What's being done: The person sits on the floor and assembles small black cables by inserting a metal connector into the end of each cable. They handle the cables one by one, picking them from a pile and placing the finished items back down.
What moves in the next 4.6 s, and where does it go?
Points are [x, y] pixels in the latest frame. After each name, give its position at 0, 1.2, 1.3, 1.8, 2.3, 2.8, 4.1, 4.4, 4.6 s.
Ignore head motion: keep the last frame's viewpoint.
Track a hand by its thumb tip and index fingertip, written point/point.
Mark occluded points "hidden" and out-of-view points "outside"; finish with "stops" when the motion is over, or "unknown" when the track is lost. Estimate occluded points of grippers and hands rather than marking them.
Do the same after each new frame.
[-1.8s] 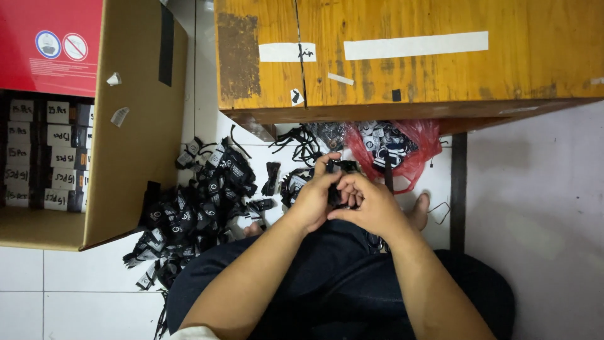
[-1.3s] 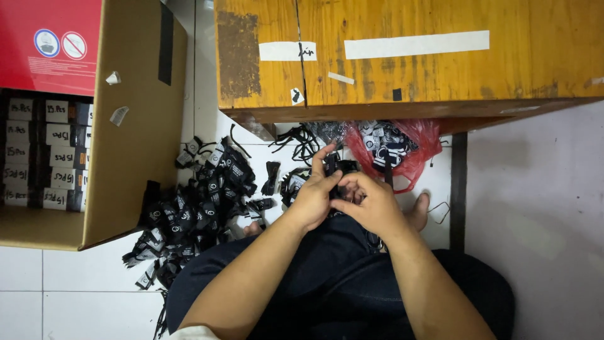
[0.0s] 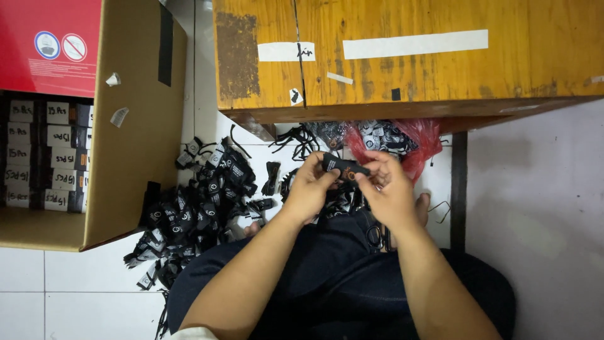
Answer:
stack of black tags with orange logos: [343, 168] [350, 193] [348, 188] [348, 182] [348, 179] [346, 176] [348, 175] stops
left hand: [337, 172]/[335, 161] [348, 197]/[360, 196] [351, 193]/[364, 192] [344, 180]/[354, 178] [343, 180]/[349, 175] [351, 186]/[351, 177] [342, 183]/[345, 173] stops
right hand: [358, 177]/[367, 154] [356, 183]/[352, 172] [349, 180]/[359, 155] [352, 173]/[357, 165] [364, 167]/[365, 157] [364, 167]/[362, 167] stops

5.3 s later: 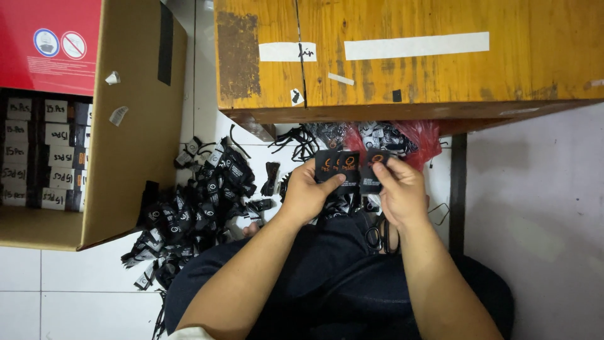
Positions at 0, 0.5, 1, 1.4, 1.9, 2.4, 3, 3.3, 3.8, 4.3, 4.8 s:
stack of black tags with orange logos: [349, 170] [347, 169] [348, 175] [350, 173] [348, 173] [346, 173] [351, 176] [356, 171] [348, 174] [359, 169] [382, 165]
left hand: [344, 180]/[339, 170] [345, 182]/[341, 170] [335, 177]/[345, 171] [339, 175]/[341, 166] [337, 176]/[345, 167] [339, 178]/[345, 170] [340, 180]/[345, 171] [335, 174]/[347, 171] [341, 179]/[343, 171] [333, 172]/[344, 167] [318, 170]/[319, 164]
right hand: [376, 165]/[376, 154] [365, 168]/[367, 164] [360, 171]/[360, 164] [368, 169]/[369, 162] [358, 171]/[359, 165] [356, 172]/[357, 164] [364, 172]/[367, 159] [368, 168]/[369, 160] [358, 170]/[360, 154] [373, 167]/[377, 159] [380, 159]/[383, 151]

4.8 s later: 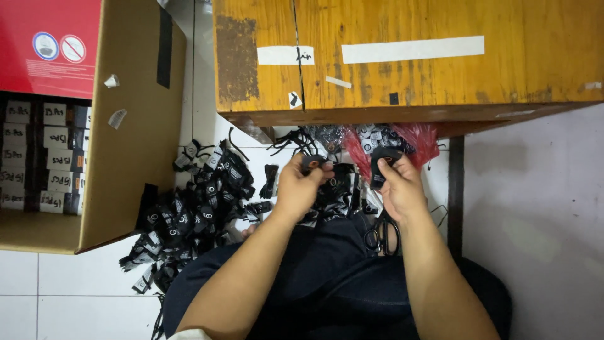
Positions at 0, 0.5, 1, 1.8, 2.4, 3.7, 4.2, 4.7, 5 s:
stack of black tags with orange logos: [382, 166] [371, 172] [348, 179] [391, 157] [359, 174] [379, 157] [377, 157] stops
left hand: [319, 171]/[320, 165] [326, 171]/[330, 169] [340, 180]/[342, 167] [332, 153]/[332, 147] [340, 173]/[336, 171] [337, 162]/[338, 151] [331, 143]/[316, 134] [323, 147]/[321, 144] [325, 145]/[321, 144]
right hand: [380, 161]/[383, 153] [375, 166]/[375, 163] [352, 176]/[352, 166] [390, 151]/[398, 143] [364, 172]/[368, 154] [384, 152]/[388, 147] [382, 152]/[384, 148] stops

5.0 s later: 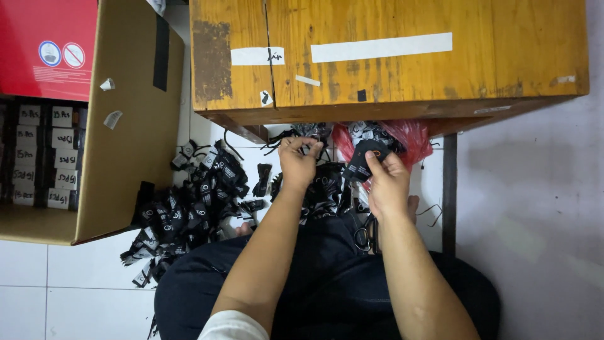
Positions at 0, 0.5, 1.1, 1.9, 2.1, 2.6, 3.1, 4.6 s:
stack of black tags with orange logos: [365, 160] [367, 158] [366, 159] [364, 158] [365, 158] [365, 156] [365, 158] [331, 183]
left hand: [320, 147]/[316, 146] [313, 150]/[318, 144] [323, 148]/[318, 148] [313, 151]/[316, 150] [318, 152]/[313, 151] [321, 147]/[318, 147] [309, 157]/[308, 157] [320, 187]/[319, 176]
right hand: [369, 154]/[373, 150] [370, 153]/[374, 149] [369, 151]/[372, 147] [367, 155]/[371, 150] [368, 152]/[372, 148] [367, 152]/[371, 147] [364, 154]/[368, 147] [337, 180]/[337, 170]

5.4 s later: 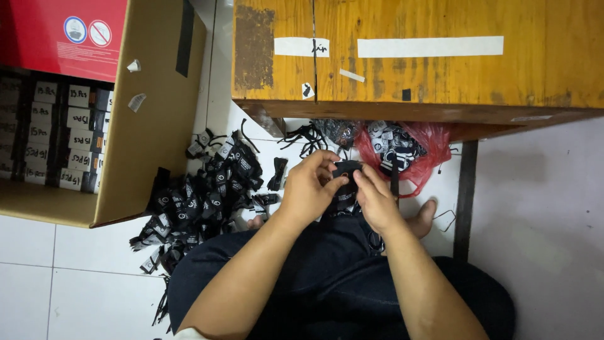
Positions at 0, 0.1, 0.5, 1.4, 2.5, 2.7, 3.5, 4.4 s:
stack of black tags with orange logos: [346, 178] [349, 180] [356, 179] [397, 164] [358, 176] [362, 183] [360, 193] [358, 191]
single tag with white and orange back: hidden hidden hidden [347, 181] [325, 138] stops
left hand: [345, 183]/[338, 162] [346, 180]/[336, 167] [346, 171]/[342, 164] [344, 186]/[343, 164] [359, 196]/[353, 153] [362, 217]/[358, 156] [337, 187]/[366, 171] [362, 225]/[362, 158]
right hand: [357, 174]/[353, 168] [353, 175]/[348, 166] [365, 163]/[359, 157] [404, 153]/[407, 150] [374, 168]/[360, 160] [358, 172]/[360, 165] [347, 203]/[349, 198] [343, 188]/[347, 190]

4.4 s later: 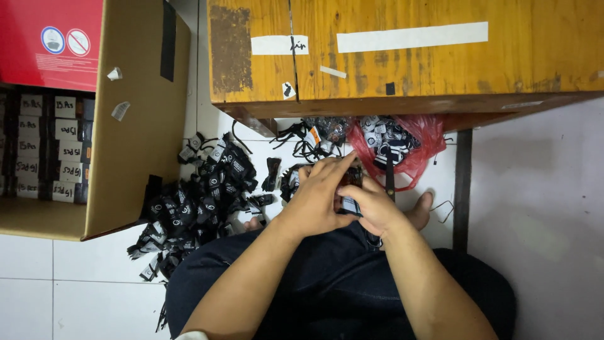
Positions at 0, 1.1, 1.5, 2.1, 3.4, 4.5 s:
stack of black tags with orange logos: [350, 189] [341, 179] [315, 177] [319, 176] [339, 187] [340, 191]
left hand: [356, 223]/[352, 154] [325, 176]/[327, 144] [322, 170]/[332, 159] [325, 174]/[319, 155] [347, 197]/[353, 193] [346, 205]/[350, 204]
right hand: [335, 186]/[339, 187] [350, 179]/[344, 169] [322, 195]/[334, 184] [323, 191]/[328, 185] [343, 183]/[334, 166] [347, 193]/[350, 188]

